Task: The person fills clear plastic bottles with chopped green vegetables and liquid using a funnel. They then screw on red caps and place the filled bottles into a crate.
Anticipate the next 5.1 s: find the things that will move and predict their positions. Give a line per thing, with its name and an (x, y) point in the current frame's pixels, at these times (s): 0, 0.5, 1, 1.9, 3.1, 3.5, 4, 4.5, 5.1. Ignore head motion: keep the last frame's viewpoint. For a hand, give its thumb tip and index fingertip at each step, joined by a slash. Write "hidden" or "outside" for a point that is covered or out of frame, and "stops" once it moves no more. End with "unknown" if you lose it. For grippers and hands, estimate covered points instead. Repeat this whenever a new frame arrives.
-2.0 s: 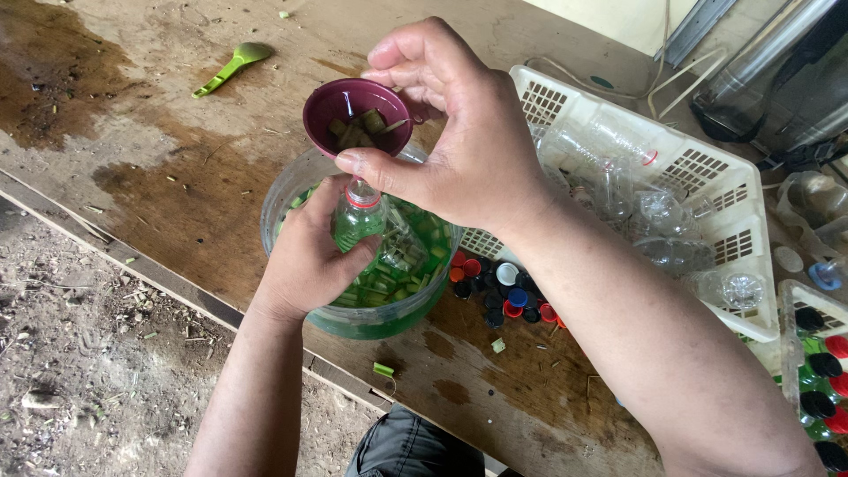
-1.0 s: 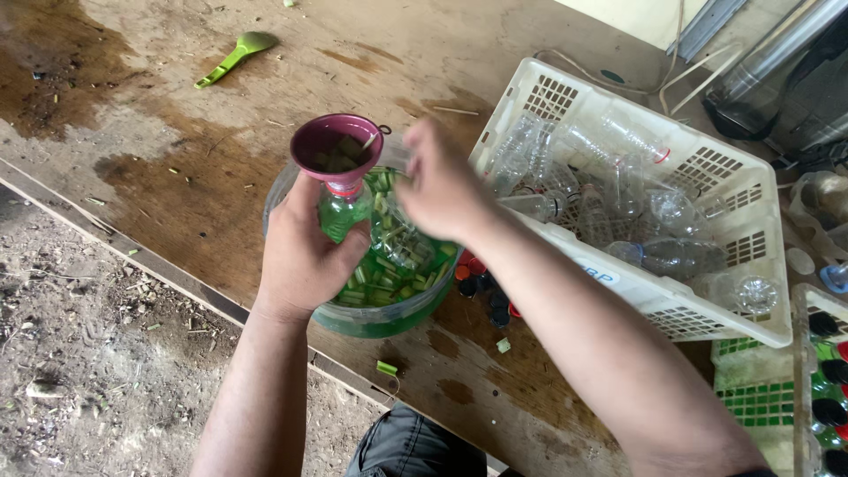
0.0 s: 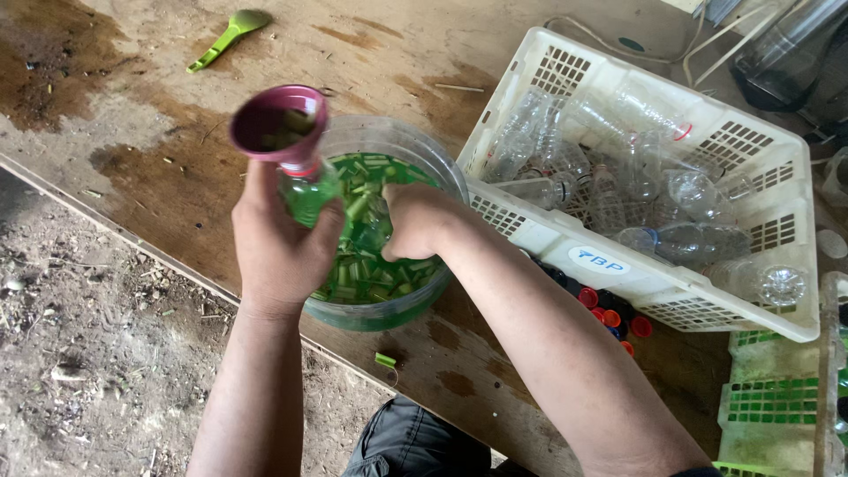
purple plastic funnel: (280, 126) (242, 125) (313, 136) (333, 150) (334, 153) (333, 149) (313, 142) (323, 145) (332, 153)
clear plastic bottle with red neck ring: (310, 193) (285, 190) (319, 203) (330, 214) (330, 214) (325, 213) (318, 208) (323, 210) (325, 219)
clear plastic scoop cup: (372, 223) (366, 188) (378, 92) (366, 104) (365, 114) (393, 119) (395, 183) (387, 237) (376, 259)
left hand: (329, 198)/(299, 133) (307, 192)/(250, 126) (340, 211)/(308, 133) (348, 226)/(334, 153) (346, 230)/(334, 159) (344, 224)/(328, 157) (339, 220)/(315, 140) (342, 220)/(322, 150) (349, 230)/(333, 158)
right hand: (391, 258)/(397, 195) (361, 230)/(371, 157) (404, 146)/(399, 28) (414, 142)/(393, 53) (411, 149)/(380, 53) (407, 164)/(413, 77) (395, 228)/(414, 159) (390, 277)/(400, 192) (317, 195)/(331, 90)

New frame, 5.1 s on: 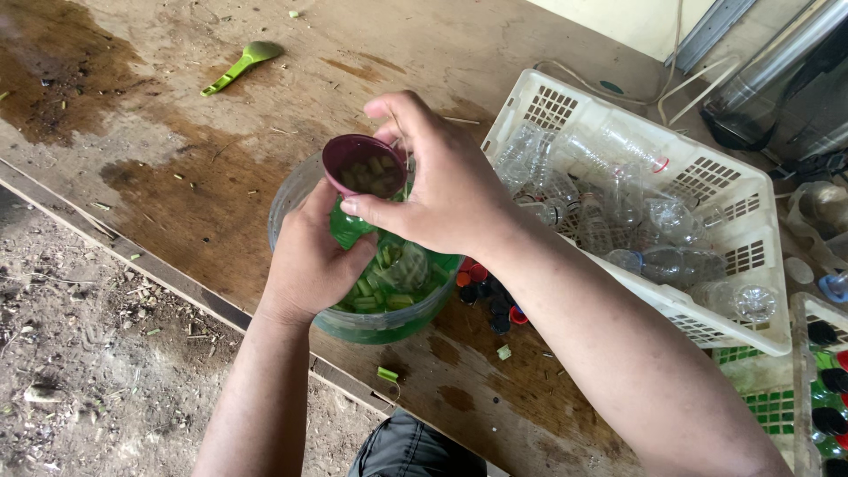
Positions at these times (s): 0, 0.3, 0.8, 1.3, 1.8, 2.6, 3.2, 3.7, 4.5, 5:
purple plastic funnel: (364, 168) (368, 159) (368, 153) (372, 147) (367, 141) (363, 135) (413, 139) (403, 213) (436, 219) (436, 219)
clear plastic bottle with red neck ring: (350, 228) (352, 224) (353, 225) (353, 222) (353, 222) (354, 222) (353, 214) (353, 213) (451, 213) (587, 309)
left hand: (370, 239)/(361, 173) (370, 239)/(362, 171) (371, 242)/(362, 184) (370, 241)/(363, 183) (372, 240)/(356, 171) (376, 237)/(356, 176) (376, 228)/(353, 172) (374, 229)/(351, 174) (463, 235)/(450, 159) (592, 334)/(607, 278)
right hand: (348, 205)/(369, 114) (353, 195)/(375, 109) (352, 190)/(377, 99) (353, 190)/(379, 96) (347, 184)/(378, 96) (345, 179)/(378, 90) (394, 170)/(428, 112) (405, 233)/(426, 162) (541, 257)/(549, 232) (581, 322)/(599, 305)

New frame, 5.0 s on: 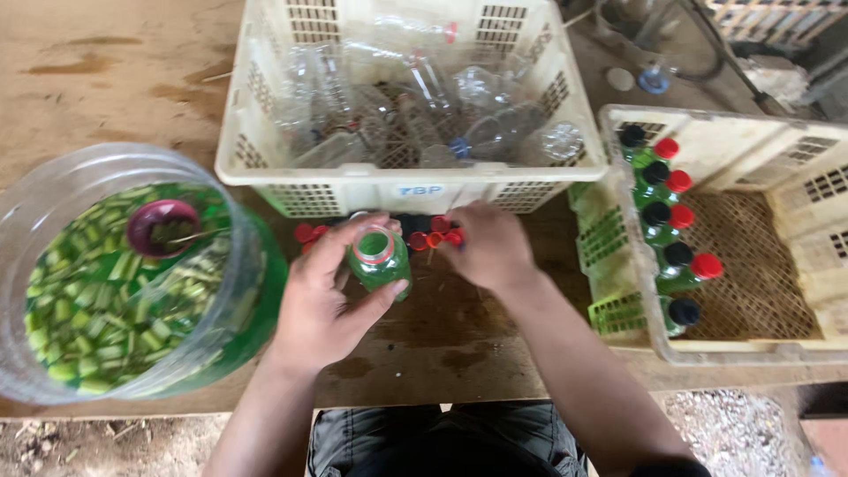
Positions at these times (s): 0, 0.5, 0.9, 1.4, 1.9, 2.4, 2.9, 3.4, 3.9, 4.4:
clear plastic bottle with red neck ring: (380, 262) (449, 246) (487, 230) (496, 241) (505, 246) (508, 256) (495, 262) (493, 285) (504, 281) (593, 274)
red bottle cap: hidden (475, 218) (531, 186) (532, 209) (533, 208) (529, 232) (519, 242) (511, 258) (520, 257) (599, 263)
left hand: (401, 284)/(384, 220) (448, 263)/(440, 210) (477, 248)/(472, 186) (489, 254)/(491, 195) (497, 261)/(494, 201) (514, 273)/(503, 222) (504, 280)/(499, 238) (499, 298)/(500, 263) (516, 293)/(505, 253) (552, 301)/(541, 234)
right hand: (438, 246)/(449, 220) (459, 225)/(463, 204) (502, 211)/(521, 180) (510, 216)/(503, 192) (517, 224)/(499, 181) (502, 251)/(507, 221) (499, 261)/(500, 230) (475, 268)/(506, 251) (482, 264)/(521, 265) (541, 280)/(570, 248)

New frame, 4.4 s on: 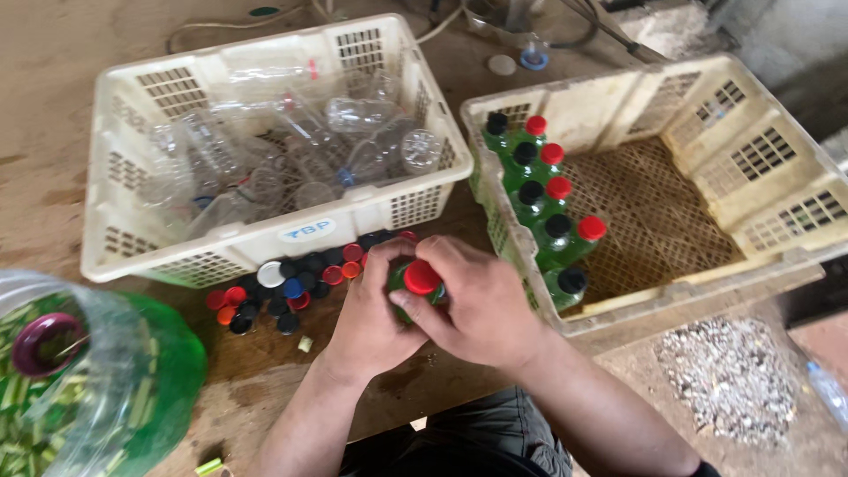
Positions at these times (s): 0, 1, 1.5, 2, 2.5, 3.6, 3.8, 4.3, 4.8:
clear plastic bottle with red neck ring: (415, 290) (592, 264) (583, 265) (591, 285) (591, 285) hidden hidden hidden hidden
red bottle cap: (423, 277) (599, 243) (588, 244) (602, 271) (602, 271) (602, 271) (602, 271) (602, 271) hidden
clear plastic bottle with red neck ring: hidden hidden hidden hidden hidden (315, 171) (321, 159) (271, 155) (196, 170)
left hand: (442, 308)/(411, 248) (571, 253)/(589, 220) (562, 257)/(576, 227) (518, 266)/(525, 220) (303, 168)/(275, 110) (247, 178)/(240, 156) (247, 179)/(237, 153) (264, 159)/(242, 150) (218, 175)/(165, 142)
right hand: (401, 298)/(418, 262) (572, 261)/(586, 252) (563, 269)/(578, 249) (592, 258)/(628, 215) (483, 194)/(496, 132) (332, 150)/(332, 156) (345, 133)/(334, 139) (318, 175)/(296, 145) (263, 200)/(247, 150)

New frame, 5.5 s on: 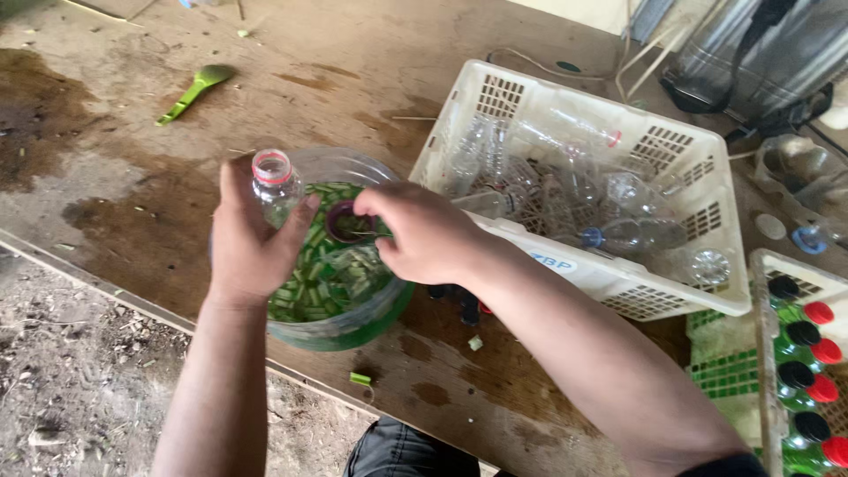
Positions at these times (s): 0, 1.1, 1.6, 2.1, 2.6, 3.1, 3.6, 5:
purple plastic funnel: (350, 221) (344, 224) (343, 193) (354, 168) (326, 165) (342, 185) (236, 157) (213, 147)
clear plastic scoop cup: (360, 272) (360, 272) (360, 272) (360, 272) (360, 272) (360, 272) (349, 271) (343, 263)
clear plastic bottle with red neck ring: (277, 193) (275, 190) (252, 177) (290, 202) (290, 219) (308, 236) (264, 212) (249, 214)
left hand: (313, 197)/(267, 155) (311, 195)/(258, 168) (292, 179)/(235, 153) (321, 216)/(283, 173) (322, 227)/(282, 173) (328, 247)/(313, 193) (285, 210)/(242, 161) (271, 207)/(214, 166)
right hand: (375, 241)/(355, 209) (349, 250)/(348, 204) (338, 221)/(368, 192) (354, 158)/(353, 139) (359, 150)/(358, 144) (337, 170)/(325, 164) (381, 286)/(328, 247) (363, 296)/(333, 234)

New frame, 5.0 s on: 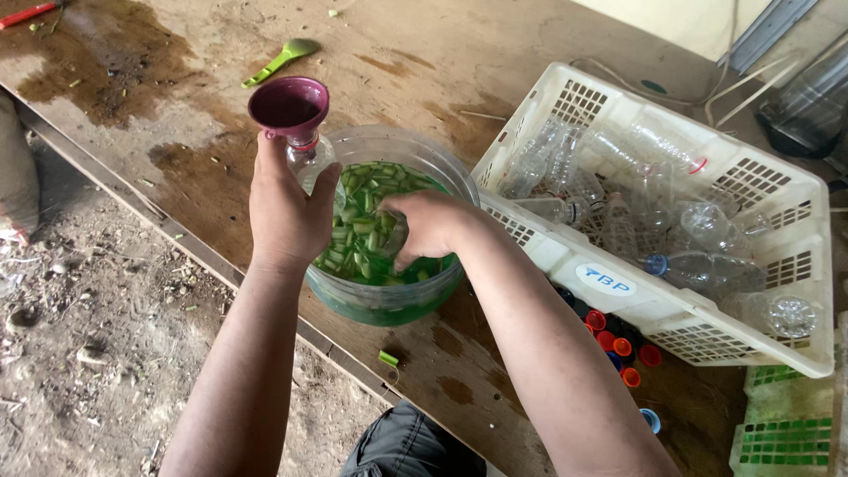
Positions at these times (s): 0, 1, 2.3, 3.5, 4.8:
purple plastic funnel: (289, 107) (313, 117) (365, 153) (340, 139) (338, 136)
clear plastic scoop cup: (388, 236) (388, 153) (391, 114) (412, 154) (390, 214)
clear plastic bottle with red neck ring: (314, 170) (320, 175) (352, 210) (343, 203) (346, 197)
left hand: (334, 166)/(291, 118) (341, 178)/(302, 130) (369, 219)/(358, 149) (358, 206)/(336, 143) (362, 203)/(340, 138)
right hand: (402, 273)/(382, 209) (387, 192)/(405, 139) (436, 163)/(437, 75) (412, 194)/(439, 157) (367, 246)/(408, 169)

